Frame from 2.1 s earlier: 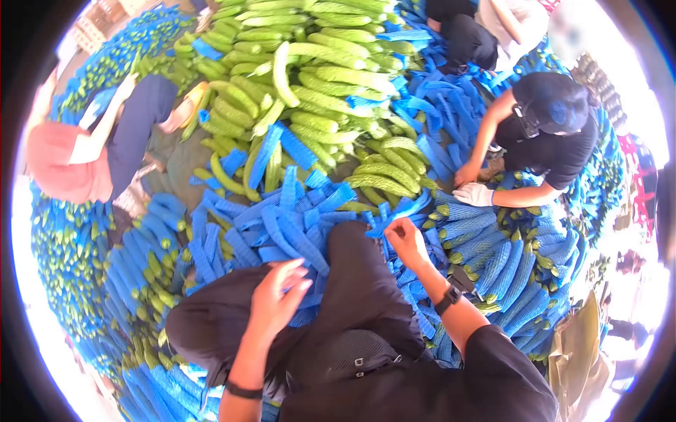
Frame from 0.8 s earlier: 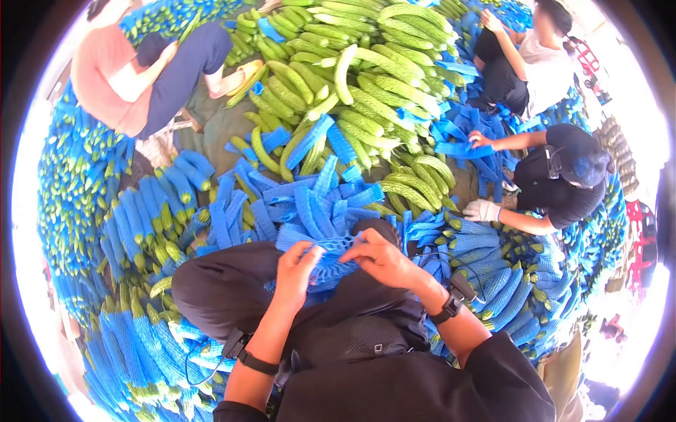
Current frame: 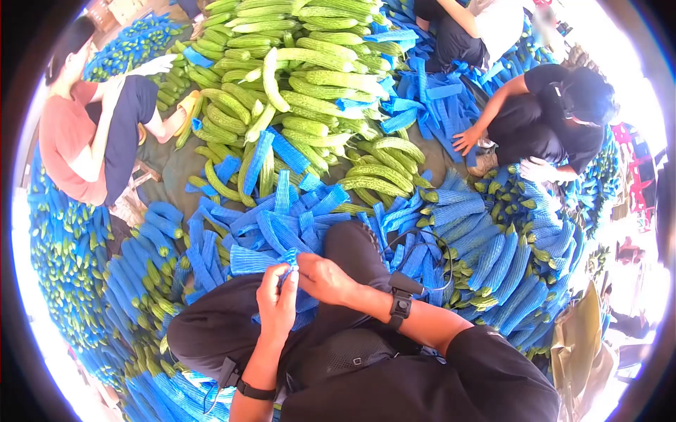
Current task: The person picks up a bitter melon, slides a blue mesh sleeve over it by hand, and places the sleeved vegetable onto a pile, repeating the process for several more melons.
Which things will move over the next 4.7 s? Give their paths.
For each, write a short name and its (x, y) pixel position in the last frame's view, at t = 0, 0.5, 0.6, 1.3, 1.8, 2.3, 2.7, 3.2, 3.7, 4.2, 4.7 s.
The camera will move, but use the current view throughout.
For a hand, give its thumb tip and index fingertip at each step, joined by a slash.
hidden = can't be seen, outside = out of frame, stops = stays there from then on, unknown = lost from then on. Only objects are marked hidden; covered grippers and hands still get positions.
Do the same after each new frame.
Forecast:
blue mesh sleeve: (264, 262) (286, 247) (289, 245) (322, 224) (360, 219) (373, 217) (382, 225) (364, 264) (344, 282) (357, 274) (323, 273)
green bitter melon: hidden hidden hidden hidden hidden (361, 199) (334, 186) (235, 236) (247, 218) (291, 234) (316, 274)
left hand: (292, 275)/(290, 269) (317, 263)/(311, 258) (317, 263)/(311, 259) (342, 246)/(339, 246) (344, 241)/(344, 239) (320, 263)/(323, 262) (329, 251)/(315, 232) (255, 256)/(260, 246) (273, 259)/(275, 240) (297, 266)/(304, 269) (259, 253)/(266, 255)
right hand: (295, 277)/(293, 267) (305, 247)/(295, 253) (307, 249)/(300, 254) (330, 204)/(312, 199) (361, 195)/(353, 187) (360, 206)/(363, 204) (336, 209)/(347, 192) (311, 291)/(304, 242) (287, 289)/(289, 257) (308, 265)/(319, 229) (322, 313)/(307, 278)

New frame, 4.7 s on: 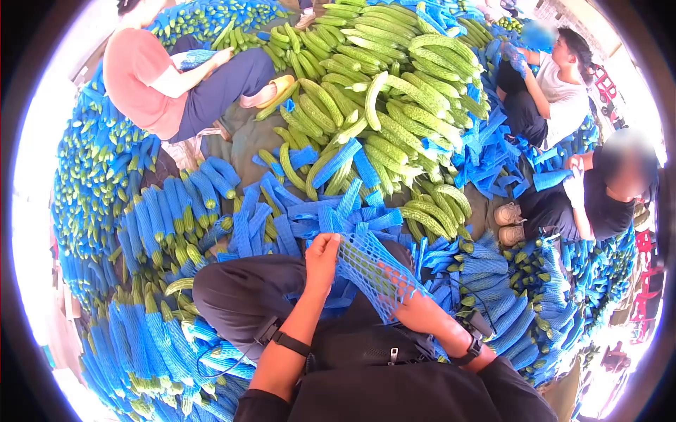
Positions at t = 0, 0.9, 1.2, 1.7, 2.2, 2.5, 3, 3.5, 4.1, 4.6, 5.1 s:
blue mesh sleeve: (377, 274) (336, 248) (395, 224) (528, 369) (509, 328) stops
green bitter melon: (372, 272) (339, 253) (396, 229) (527, 370) (507, 329) stops
blue mesh sleeve: hidden hidden hidden hidden hidden hidden (428, 249) (361, 283) (351, 293) (358, 279) (367, 275)
left hand: (336, 235)/(340, 240) (346, 233)/(355, 237) (401, 251)/(395, 233) (300, 261)/(294, 247) (251, 237)/(248, 219) (218, 239)/(216, 232) (242, 235)/(237, 221) (355, 283)/(356, 276) (348, 281)/(347, 282) (336, 267)/(345, 268) (359, 266)/(356, 262)
right hand: (383, 300)/(383, 266) (400, 265)/(410, 243) (418, 273)/(418, 257) (514, 369)/(520, 377) (503, 343)/(510, 337) (429, 272)/(427, 262) (426, 258)/(430, 254) (387, 277)/(384, 268) (363, 291)/(358, 274) (385, 274)/(380, 268) (383, 283)/(377, 269)

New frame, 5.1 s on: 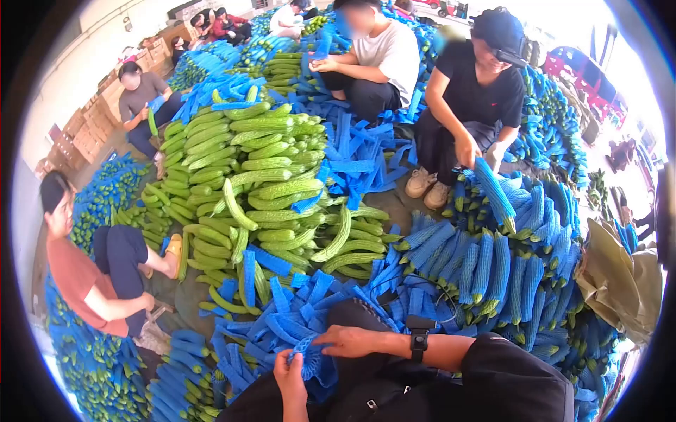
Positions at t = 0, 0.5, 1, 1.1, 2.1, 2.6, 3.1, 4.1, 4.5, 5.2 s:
blue mesh sleeve: (308, 357) (314, 359) (306, 328) (309, 332) (330, 261) (336, 200) (340, 281) (342, 350) (330, 361) (335, 339)
green bitter melon: (290, 188) (290, 188) (290, 188) (290, 188) (290, 188) (287, 189) (274, 238) (322, 351) (325, 362) (303, 343)
left hand: (295, 356)/(294, 354) (302, 348)/(301, 346) (332, 352)/(321, 351) (336, 347)/(326, 346) (341, 281)/(341, 278) (313, 310)/(315, 306) (291, 315)/(287, 307) (289, 337)/(296, 340) (279, 350)/(285, 352) (287, 351)/(300, 339)
right hand: (326, 353)/(314, 347) (318, 347)/(310, 343) (319, 324)/(313, 322) (318, 327)/(310, 327) (311, 250)/(302, 239) (308, 196)/(314, 177) (307, 277)/(300, 267) (339, 373)/(321, 358) (352, 385)/(335, 364) (355, 337)/(340, 349)

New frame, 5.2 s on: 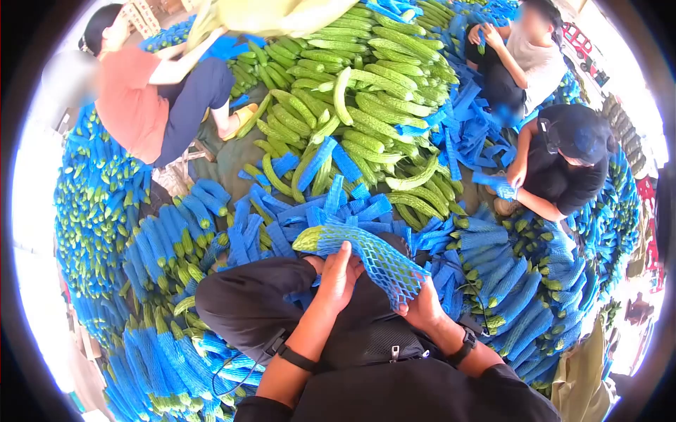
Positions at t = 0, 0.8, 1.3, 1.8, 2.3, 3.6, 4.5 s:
blue mesh sleeve: (378, 262) (363, 263) (369, 267) (372, 259) (442, 263) (538, 295) (538, 295)
green bitter melon: (357, 247) (364, 258) (368, 263) (375, 258) (448, 265) (537, 297) (537, 297)
blue mesh sleeve: hidden hidden hidden hidden hidden (431, 246) (415, 227)
left hand: (344, 244)/(357, 241) (315, 219)/(341, 226) (323, 227)/(321, 234) (301, 237)/(323, 238) (386, 223)/(403, 231) (215, 264)/(211, 257) (324, 257)/(316, 246)
right hand: (414, 267)/(391, 271) (373, 297)/(368, 274) (389, 303)/(387, 292) (388, 303)/(394, 294) (411, 285)/(426, 261) (428, 260)/(434, 244) (408, 250)/(409, 246)

